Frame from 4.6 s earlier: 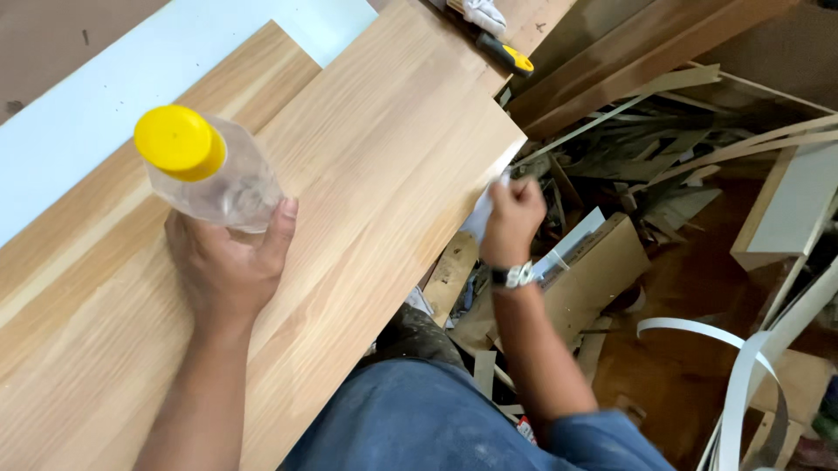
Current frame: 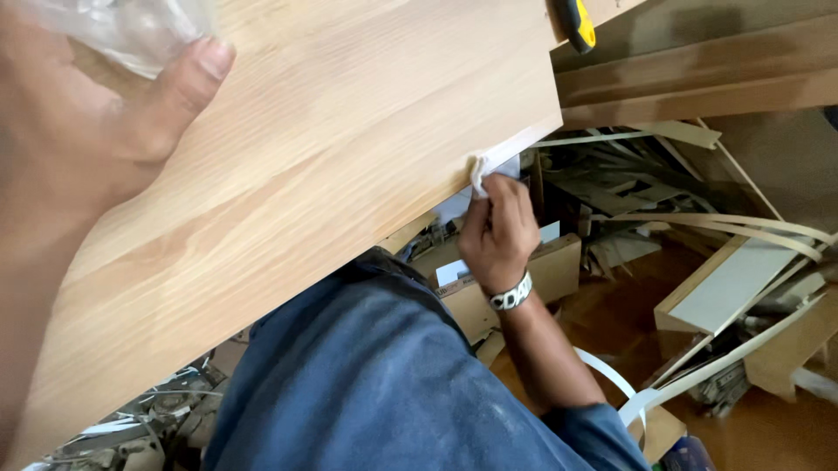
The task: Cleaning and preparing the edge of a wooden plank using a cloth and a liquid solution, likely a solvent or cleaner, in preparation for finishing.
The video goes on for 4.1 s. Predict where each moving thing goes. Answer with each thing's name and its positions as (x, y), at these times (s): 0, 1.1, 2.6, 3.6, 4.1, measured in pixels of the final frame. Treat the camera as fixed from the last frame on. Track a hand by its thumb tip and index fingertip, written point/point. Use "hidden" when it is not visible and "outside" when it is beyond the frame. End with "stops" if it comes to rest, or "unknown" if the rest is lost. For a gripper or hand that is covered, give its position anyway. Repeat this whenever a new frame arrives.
clear plastic bottle with yellow cap: (131, 26) (127, 0) outside (127, 1) outside
white wiping cloth: (477, 183) (537, 146) (509, 167) (451, 212) (452, 187)
left hand: (214, 35)/(166, 79) (205, 23)/(162, 34) (195, 25)/(163, 20) (224, 33)/outside (223, 38)/outside
right hand: (502, 181)/(496, 172) (556, 135)/(552, 132) (552, 135)/(548, 130) (491, 179)/(492, 167) (472, 186)/(469, 177)

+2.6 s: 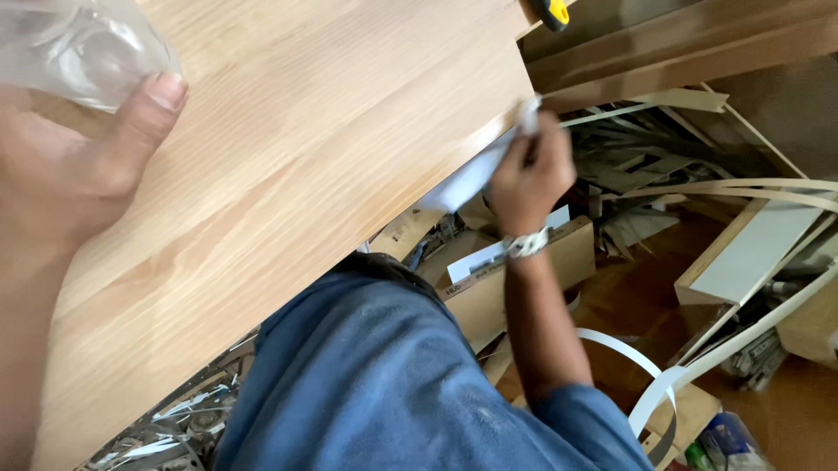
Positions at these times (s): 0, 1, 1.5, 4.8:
white wiping cloth: (487, 164) (434, 215) (431, 191) (448, 195)
left hand: (159, 74)/(130, 74) (185, 79)/(84, 37) (183, 84)/outside unknown
right hand: (525, 126)/(520, 122) (469, 178)/(468, 166) (450, 188)/(446, 179) (467, 167)/(477, 177)

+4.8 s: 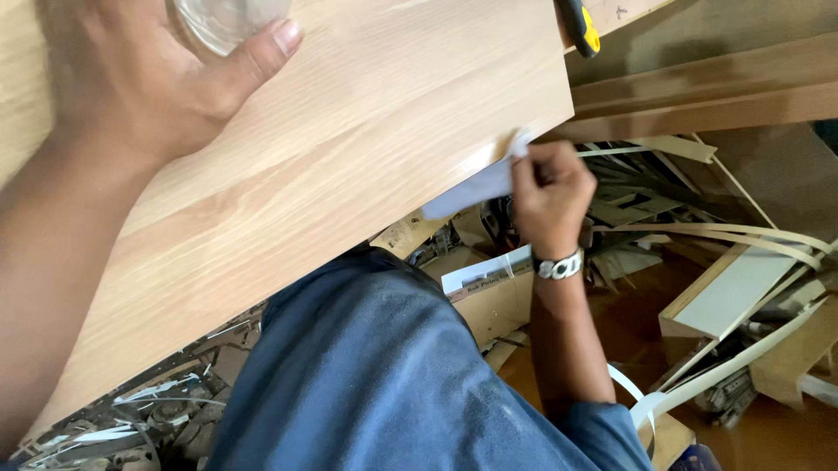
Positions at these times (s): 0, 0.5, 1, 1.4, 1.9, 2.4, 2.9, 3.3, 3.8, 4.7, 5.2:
clear plastic bottle with yellow cap: hidden hidden hidden outside outside outside outside outside outside outside (367, 271)
white wiping cloth: (484, 181) (528, 155) (536, 134) (403, 223) (413, 214) (610, 139) (468, 193) (455, 207) (552, 136) (353, 282) (439, 274)
right hand: (507, 155)/(515, 167) (557, 133)/(555, 126) (548, 135)/(545, 124) (457, 196)/(450, 192) (450, 194)/(445, 183) (640, 148)/(643, 142) (485, 176)/(532, 132) (488, 167)/(524, 130) (565, 137)/(580, 116) (387, 265)/(409, 237) (470, 271)/(480, 245)

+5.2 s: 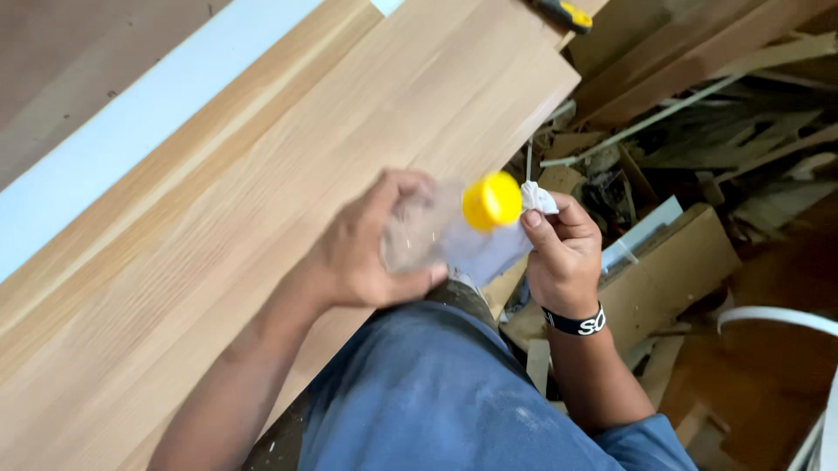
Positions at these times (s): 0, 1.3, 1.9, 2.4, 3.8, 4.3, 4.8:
clear plastic bottle with yellow cap: (452, 225) (392, 202) (388, 193) (389, 178) (290, 204) stops
white wiping cloth: (511, 229) (475, 204) (474, 198) (496, 204) (452, 223) (519, 181) (482, 215)
left hand: (440, 274)/(425, 197) (366, 193)/(383, 174) (361, 191)/(372, 166) (406, 203)/(361, 153) (370, 306)/(315, 292) (248, 326)/(212, 320) unknown
right hand: (530, 217)/(532, 199) (482, 164)/(465, 148) (481, 161)/(463, 146) (519, 168)/(509, 150) (470, 220)/(458, 221) (502, 167)/(507, 163) (489, 180)/(497, 194)

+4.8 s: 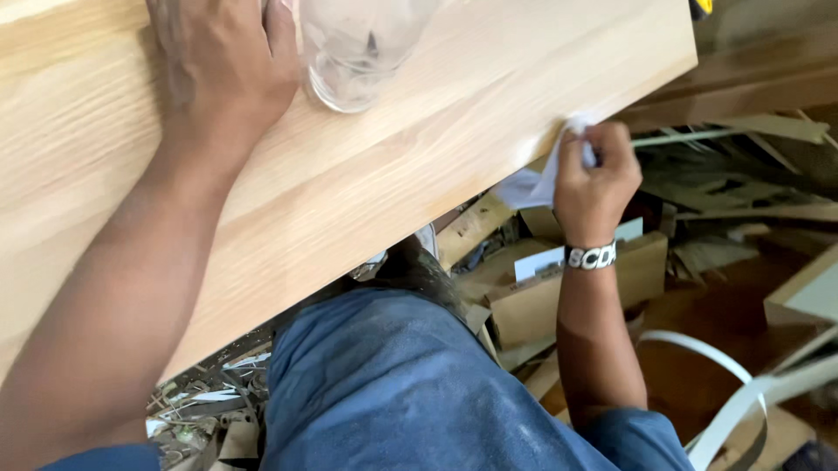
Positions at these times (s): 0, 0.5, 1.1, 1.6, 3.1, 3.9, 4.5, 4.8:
clear plastic bottle with yellow cap: (367, 42) (367, 42) (378, 47) (377, 42) (370, 23) (362, 32) (369, 36) (373, 27)
white wiping cloth: (543, 173) (456, 239) (469, 227) (432, 242) (487, 184) (564, 146) (537, 173) (578, 139)
right hand: (570, 136)/(572, 155) (502, 170)/(509, 186) (518, 187)/(509, 187) (471, 206)/(478, 206) (517, 161)/(522, 153) (621, 101)/(615, 98) (619, 107)/(612, 108) (609, 111)/(605, 137)

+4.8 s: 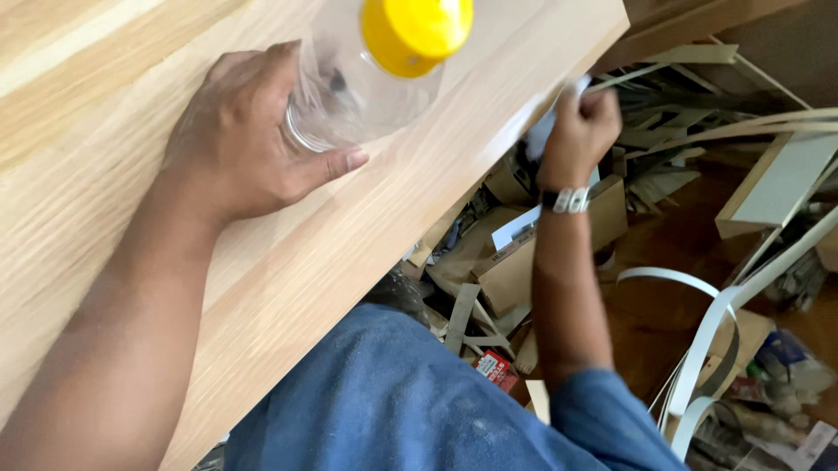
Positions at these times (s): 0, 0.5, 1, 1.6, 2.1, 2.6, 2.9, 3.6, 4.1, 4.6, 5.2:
clear plastic bottle with yellow cap: (371, 76) (364, 98) (338, 114) (342, 96) (360, 77) (374, 81) (362, 57) (393, 75) (376, 66) (359, 66) (355, 62)
white wiping cloth: (550, 120) (513, 171) (490, 193) (515, 160) (499, 176) (475, 201) (485, 189) (511, 158) (466, 199) (502, 152) (498, 158)
left hand: (361, 160)/(320, 81) (355, 167)/(325, 69) (345, 169)/(317, 86) (352, 164)/(315, 86) (363, 162)/(318, 73) (359, 158)/(321, 66) (361, 147)/(313, 56) (357, 164)/(328, 52) (356, 156)/(320, 52) (356, 154)/(309, 85) (358, 152)/(311, 79)
right hand: (574, 89)/(575, 115) (543, 135)/(535, 140) (524, 155)/(528, 167) (553, 126)/(545, 123) (513, 151)/(524, 169) (513, 153)/(516, 169) (473, 150)/(474, 153) (522, 138)/(525, 139) (490, 177)/(487, 172) (521, 144)/(518, 131) (525, 137)/(525, 123)

